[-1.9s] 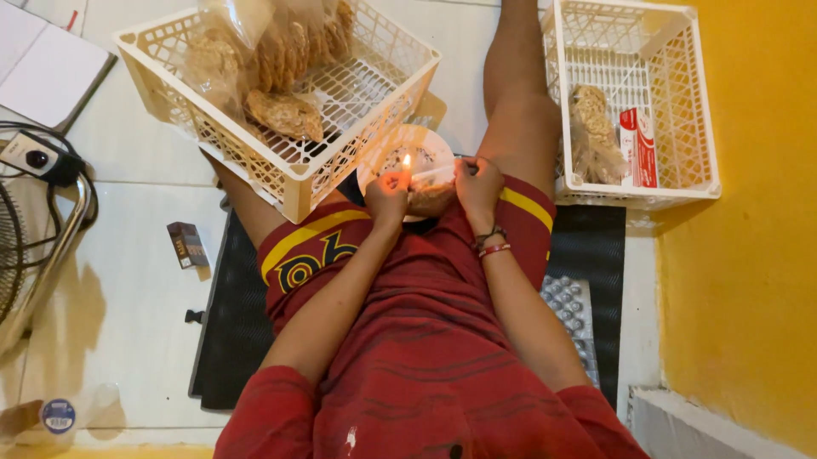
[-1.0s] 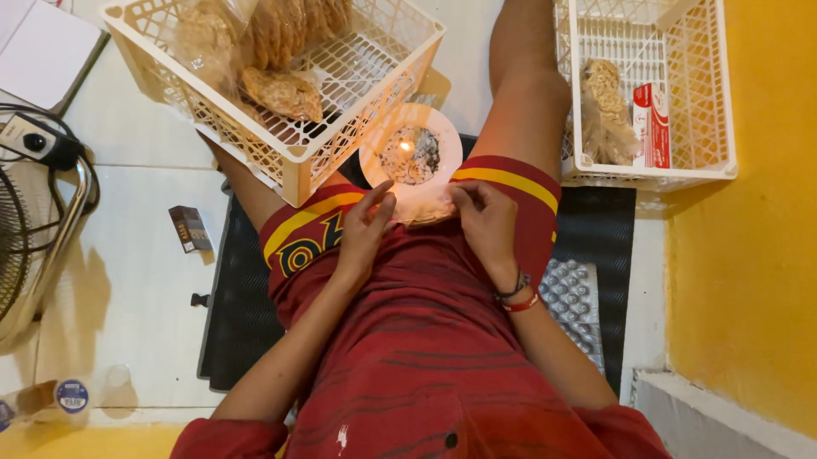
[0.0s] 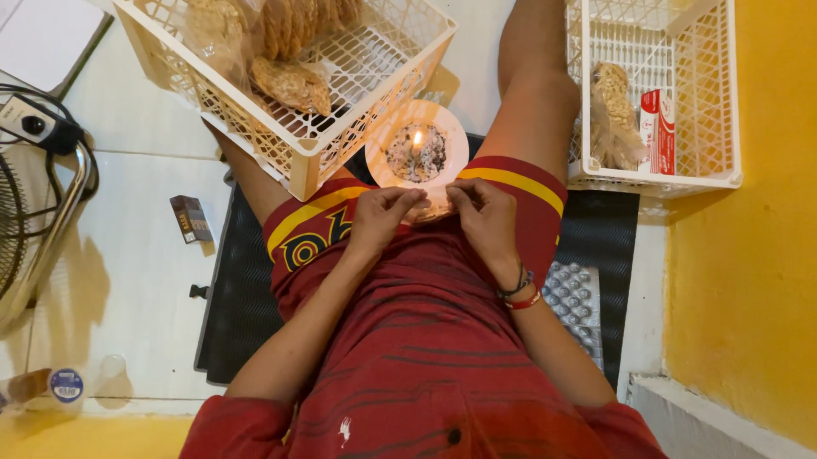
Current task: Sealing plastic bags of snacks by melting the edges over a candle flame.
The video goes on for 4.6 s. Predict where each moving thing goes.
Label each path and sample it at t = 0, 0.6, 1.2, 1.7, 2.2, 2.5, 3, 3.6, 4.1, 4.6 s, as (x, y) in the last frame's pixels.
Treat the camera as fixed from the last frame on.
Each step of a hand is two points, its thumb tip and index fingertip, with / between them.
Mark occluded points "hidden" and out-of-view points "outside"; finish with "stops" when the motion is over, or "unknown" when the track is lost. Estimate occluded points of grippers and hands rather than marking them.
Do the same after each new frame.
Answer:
small clear bag of brown crackers: (430, 208) (428, 189) (440, 175) (439, 168) (419, 175) (409, 190) (438, 204) (441, 205) (433, 194) (433, 174)
left hand: (423, 191)/(427, 193) (408, 180)/(406, 179) (425, 159)/(426, 162) (421, 154)/(424, 156) (398, 170)/(400, 174) (392, 197)/(393, 198) (434, 203)/(433, 198) (442, 190)/(441, 188) (428, 185)/(423, 185) (420, 163)/(419, 168)
right hand: (452, 188)/(449, 185) (451, 161)/(449, 159) (468, 136)/(472, 135) (468, 133)/(470, 133) (435, 140)/(440, 134) (425, 157)/(444, 152) (452, 187)/(480, 190) (451, 189)/(478, 192) (442, 172)/(464, 166) (438, 135)/(456, 131)

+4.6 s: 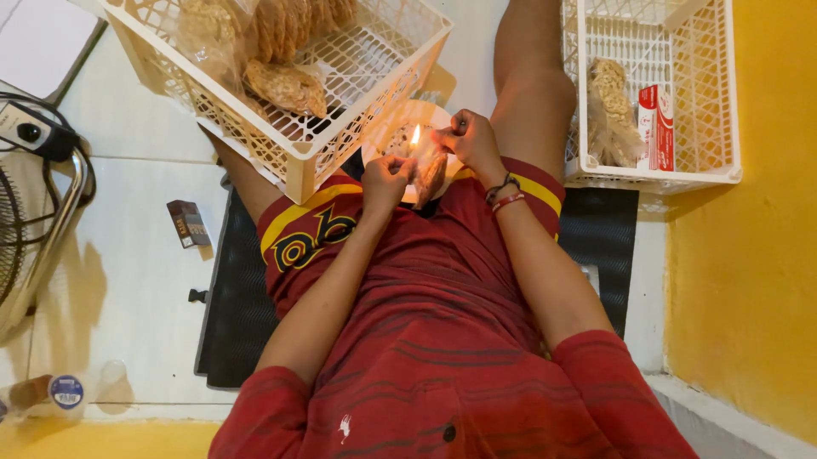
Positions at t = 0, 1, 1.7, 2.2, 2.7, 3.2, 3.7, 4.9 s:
small clear bag of brown crackers: (429, 172) (417, 186) (431, 207) (420, 210) (417, 199) (422, 179) (424, 197) (685, 89)
left hand: (415, 162)/(414, 167) (407, 185)/(404, 187) (420, 216)/(422, 215) (424, 217)/(421, 216) (403, 186)/(402, 183) (407, 159)/(401, 162) (416, 192)/(412, 186) (418, 196)/(424, 191)
right hand: (433, 133)/(451, 129) (426, 157)/(446, 151) (444, 214)/(443, 174) (425, 218)/(426, 205) (438, 176)/(440, 171) (446, 146)/(449, 146) (432, 186)/(433, 174) (707, 40)/(704, 50)

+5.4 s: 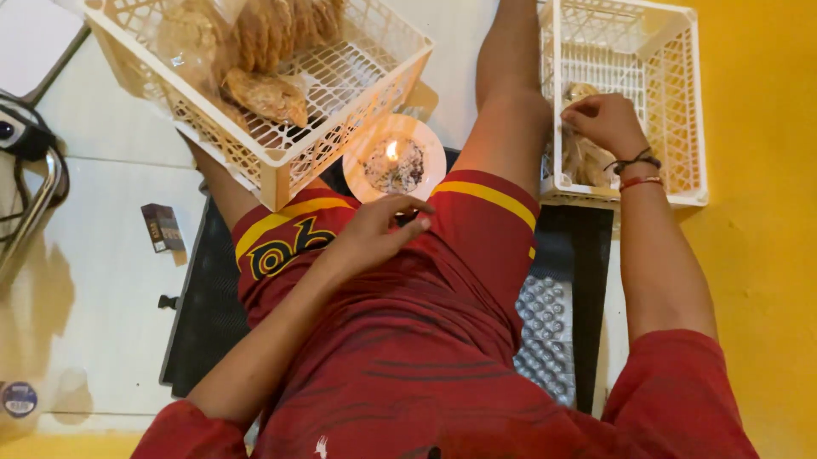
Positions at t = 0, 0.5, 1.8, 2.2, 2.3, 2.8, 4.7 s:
clear bag of round golden crackers: (267, 97) (267, 97) (286, 52) (314, 143) (339, 222) (414, 293) (414, 283)
left hand: (425, 220)/(430, 214) (225, 64)/(256, 62) (277, 38)/(273, 37) unknown
right hand: (564, 112)/(566, 114) (531, 138)/(523, 139) (471, 223)/(459, 214) (407, 230)/(433, 158) (327, 245)/(363, 135) (391, 296)/(388, 259) (392, 293)/(387, 259)

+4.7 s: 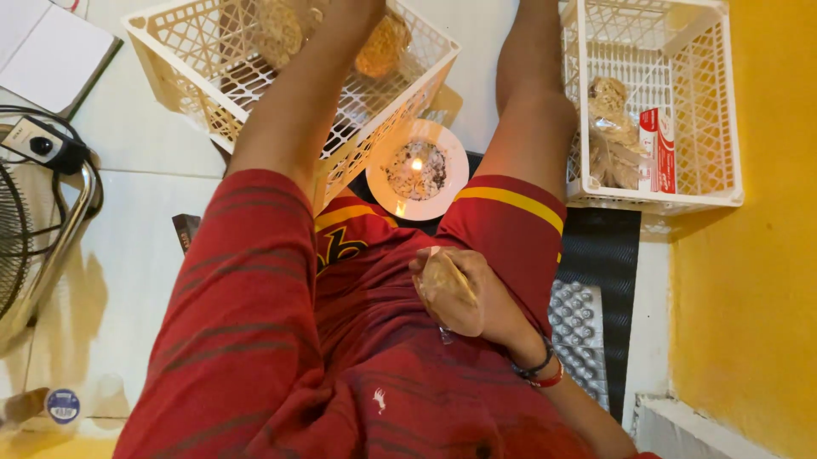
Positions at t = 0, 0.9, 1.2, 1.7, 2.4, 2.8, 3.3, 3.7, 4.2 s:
clear bag of round golden crackers: (447, 291) (536, 186) (568, 69) outside (392, 2) outside outside outside outside
white plastic lattice crate: (291, 84) (291, 84) (291, 84) (291, 84) (291, 84) (291, 84) outside outside outside
bunch of clear cracker bags: hidden (333, 47) (309, 36) (330, 34) (317, 7) outside outside outside outside
right hand: (421, 299)/(415, 264) (549, 167)/(547, 138) (579, 55)/(573, 43) (506, 14)/(509, 8) (423, 15)/(420, 7) (495, 55)/(491, 52) (499, 99)/(497, 86) (516, 97)/(515, 87) (585, 132)/(589, 102)

